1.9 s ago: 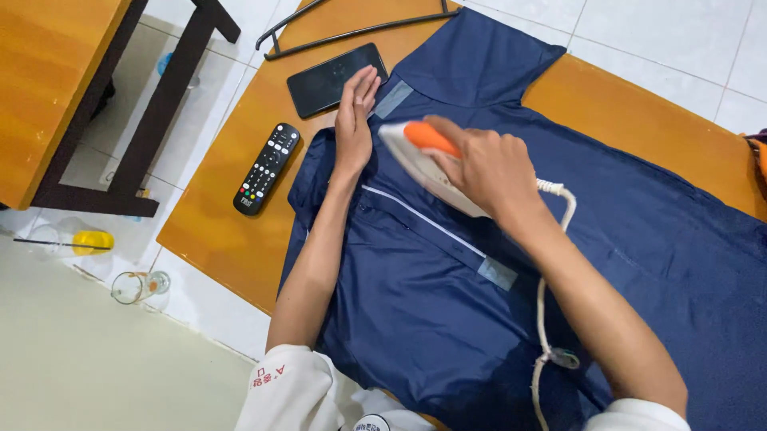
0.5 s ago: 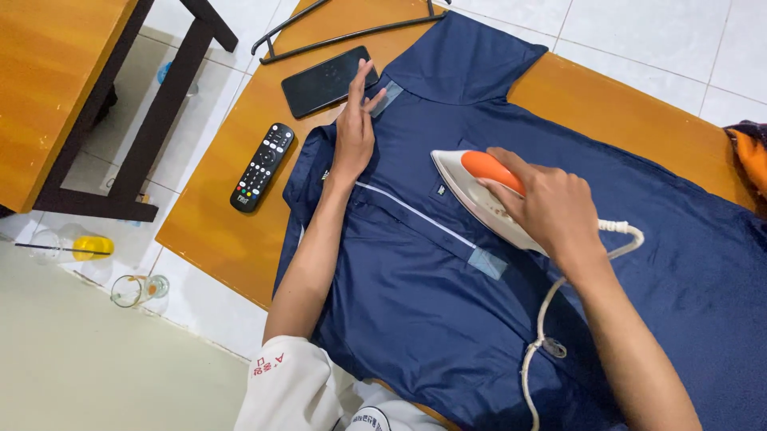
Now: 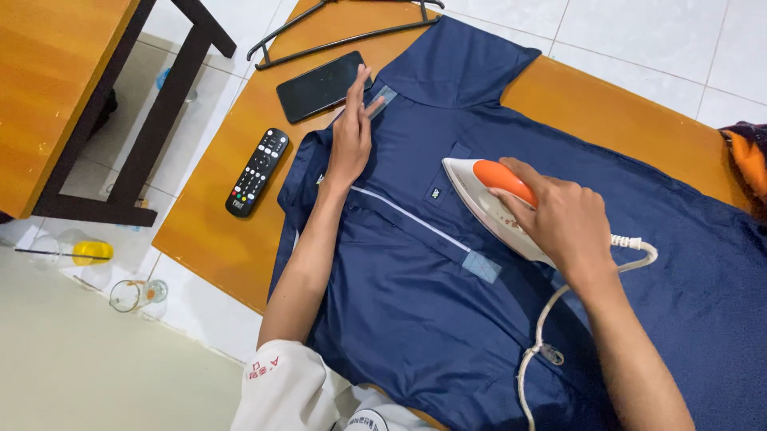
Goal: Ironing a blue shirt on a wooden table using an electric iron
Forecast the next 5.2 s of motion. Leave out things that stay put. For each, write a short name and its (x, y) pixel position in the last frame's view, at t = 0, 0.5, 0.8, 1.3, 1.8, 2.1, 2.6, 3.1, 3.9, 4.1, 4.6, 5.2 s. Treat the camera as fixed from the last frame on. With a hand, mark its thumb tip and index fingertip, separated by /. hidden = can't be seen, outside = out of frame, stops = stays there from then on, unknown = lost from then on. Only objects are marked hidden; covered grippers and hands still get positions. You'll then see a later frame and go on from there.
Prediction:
white electric iron with orange handle: (508, 204) (520, 217) (599, 255) outside (759, 396) (614, 273) (420, 172) (421, 170) (638, 305) (691, 345) (736, 392) (584, 257)
left hand: (366, 108)/(368, 73) (358, 120)/(375, 77) (357, 121)/(377, 83) (364, 117)/(382, 91) (363, 137)/(371, 112) (353, 130)/(370, 96) (350, 114)/(348, 73) (348, 109)/(337, 69) (334, 125)/(335, 84) (348, 121)/(335, 81) (333, 133)/(337, 83) (336, 115)/(324, 76)
right hand: (495, 194)/(506, 162) (507, 213)/(519, 176) (596, 246)/(614, 220) outside outside (639, 284)/(644, 264) (412, 161)/(423, 142) (413, 162)/(421, 137) (631, 306)/(657, 275) (686, 346)/(716, 319) (737, 392)/outside (584, 252)/(594, 218)

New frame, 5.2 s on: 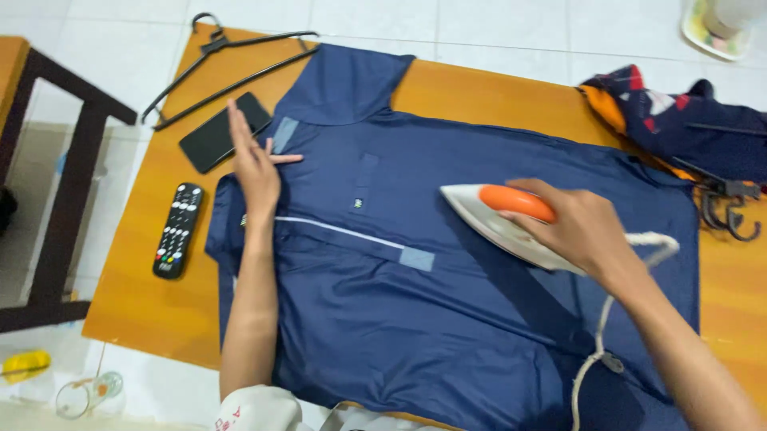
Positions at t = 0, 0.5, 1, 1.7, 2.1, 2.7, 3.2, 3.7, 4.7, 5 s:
white electric iron with orange handle: (513, 221) (328, 176) (322, 173) (381, 190) (484, 214) (646, 291) (658, 306) (471, 227) (319, 182) (339, 180)
left hand: (254, 144)/(230, 108) (261, 144)/(231, 97) (246, 128)/(225, 100) (268, 149)/(257, 107) (264, 165)/(255, 112) (264, 162)/(265, 116) (263, 160)/(263, 117) (247, 139)/(230, 110) (242, 121)/(255, 109) (255, 121)/(267, 107)
right hand: (511, 217)/(512, 184) (312, 171)/(315, 147) (305, 167)/(314, 138) (367, 185)/(369, 162) (473, 212)/(474, 188) (655, 298)/(660, 261) (684, 313)/(693, 304) (473, 226)/(461, 197) (320, 179)/(291, 155) (341, 173)/(315, 142)

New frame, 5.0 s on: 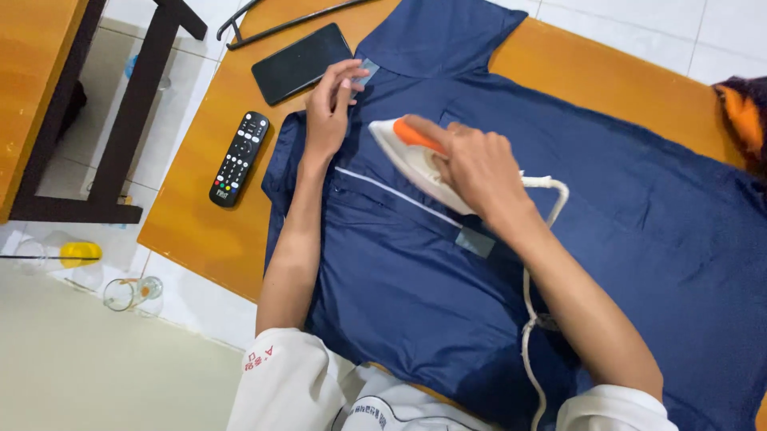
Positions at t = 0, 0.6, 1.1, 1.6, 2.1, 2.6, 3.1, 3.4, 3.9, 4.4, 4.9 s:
white electric iron with orange handle: (427, 162) (564, 251) (695, 311) (766, 336) (680, 243) (442, 128) (414, 133) (442, 158) (617, 230) (740, 266) (738, 279)
left hand: (346, 78)/(360, 63) (393, 127)/(393, 78) (397, 134)/(394, 88) (397, 138)/(395, 93) (391, 129)/(389, 89) (352, 84)/(364, 62) (351, 87)/(371, 70) (371, 111)/(387, 84) (380, 125)/(386, 91) stops
right hand: (430, 153)/(409, 113) (581, 257)/(560, 231) (711, 317)/(757, 316) outside (696, 239)/(726, 241) (437, 118)/(449, 97) (422, 129)/(428, 102) (448, 161)/(452, 129) (635, 235)/(651, 222) outside (756, 282)/outside

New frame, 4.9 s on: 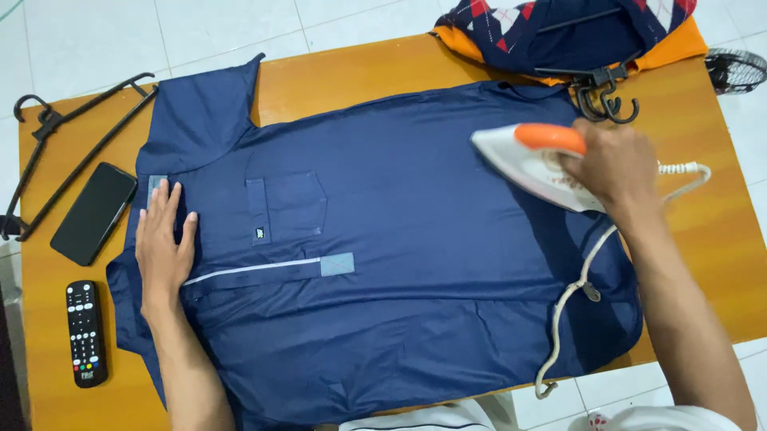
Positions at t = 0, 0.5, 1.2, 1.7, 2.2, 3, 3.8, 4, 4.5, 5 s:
white electric iron with orange handle: (545, 162) (539, 159) (322, 175) (201, 208) (195, 208) (196, 215) (198, 217) (198, 218) (209, 218) (201, 220)
left hand: (192, 217)/(178, 184) (193, 217)/(179, 186) (115, 201)/(136, 175) (76, 210)/(108, 188) (78, 208)/(108, 185) (74, 210)/(106, 188) (83, 208)/(110, 189) (82, 208)/(109, 189) (86, 210)/(113, 190) (103, 204)/(122, 188)
right hand: (556, 157)/(582, 140) (556, 146)/(576, 141) (325, 170)/(324, 142) (195, 202)/(189, 184) (194, 172)/(157, 167) (167, 214)/(162, 195) (161, 220)/(168, 192) (153, 215)/(170, 198) (160, 212)/(191, 208) (196, 224)/(156, 197)

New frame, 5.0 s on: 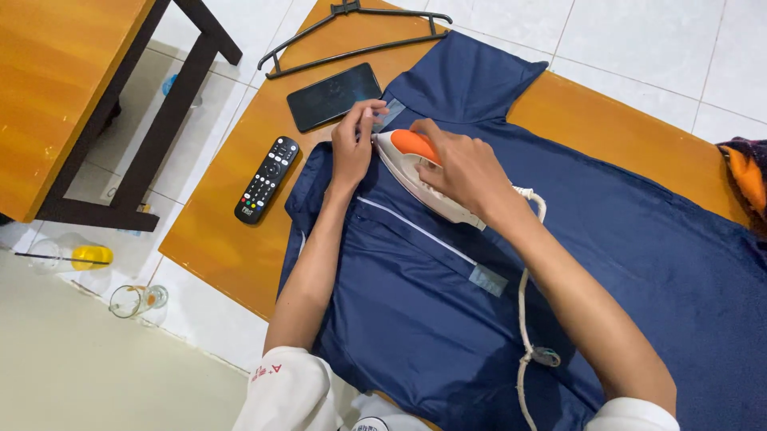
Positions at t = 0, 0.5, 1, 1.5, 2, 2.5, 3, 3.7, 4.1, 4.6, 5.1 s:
white electric iron with orange handle: (428, 171) (463, 203) (593, 275) (741, 391) (745, 404) (479, 204) (429, 186) (431, 187) (449, 206) (543, 253) (713, 363)
left hand: (366, 108)/(385, 105) (382, 119)/(397, 114) (385, 129)/(396, 124) (388, 142)/(396, 134) (387, 136)/(394, 132) (379, 130)/(389, 123) (367, 118)/(382, 113) (371, 120)/(386, 117) (378, 121)/(392, 120) (376, 127)/(387, 127) (369, 143)/(379, 141)
right hand: (421, 171)/(413, 130) (476, 207)/(470, 179) (610, 284)/(604, 250) outside (745, 405)/outside (487, 215)/(510, 183) (432, 196)/(444, 165) (430, 190)/(453, 166) (454, 214)/(459, 187) (558, 266)/(555, 230) (726, 376)/(739, 361)

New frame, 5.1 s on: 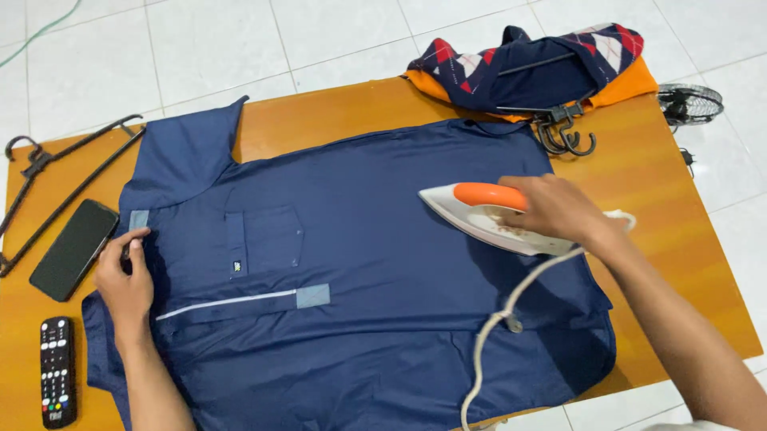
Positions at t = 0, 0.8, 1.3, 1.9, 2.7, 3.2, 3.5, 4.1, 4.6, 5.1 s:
white electric iron with orange handle: (494, 215) (492, 223) (283, 228) (203, 246) (207, 242) (203, 253) (225, 243) (389, 221) (520, 232) (505, 216)
left hand: (134, 242)/(146, 232) (131, 242)/(144, 233) (120, 228)/(134, 219) (102, 230)/(117, 217) (104, 231)/(117, 217) (103, 228)/(118, 215) (107, 227)/(122, 215) (112, 229)/(127, 220) (122, 228)/(136, 217) (125, 222)/(139, 213)
right hand: (504, 219)/(505, 202) (496, 229)/(506, 216) (289, 228)/(292, 215) (211, 252)/(198, 224) (217, 247)/(196, 215) (220, 253)/(189, 231) (234, 243)/(218, 216) (400, 229)/(398, 203) (535, 238)/(529, 215) (502, 219)/(514, 202)

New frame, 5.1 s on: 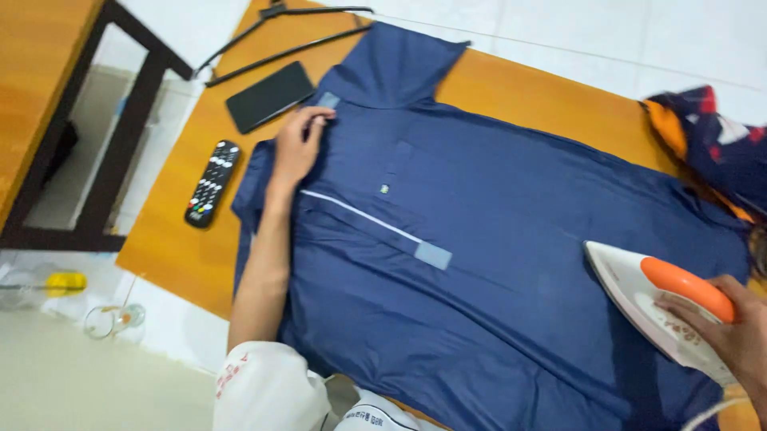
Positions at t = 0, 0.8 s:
white electric iron with orange handle: (668, 305) (377, 163)
left hand: (321, 117)/(333, 115) (303, 115)/(320, 110)
right hand: (664, 307)/(689, 297) (379, 169)/(388, 139)

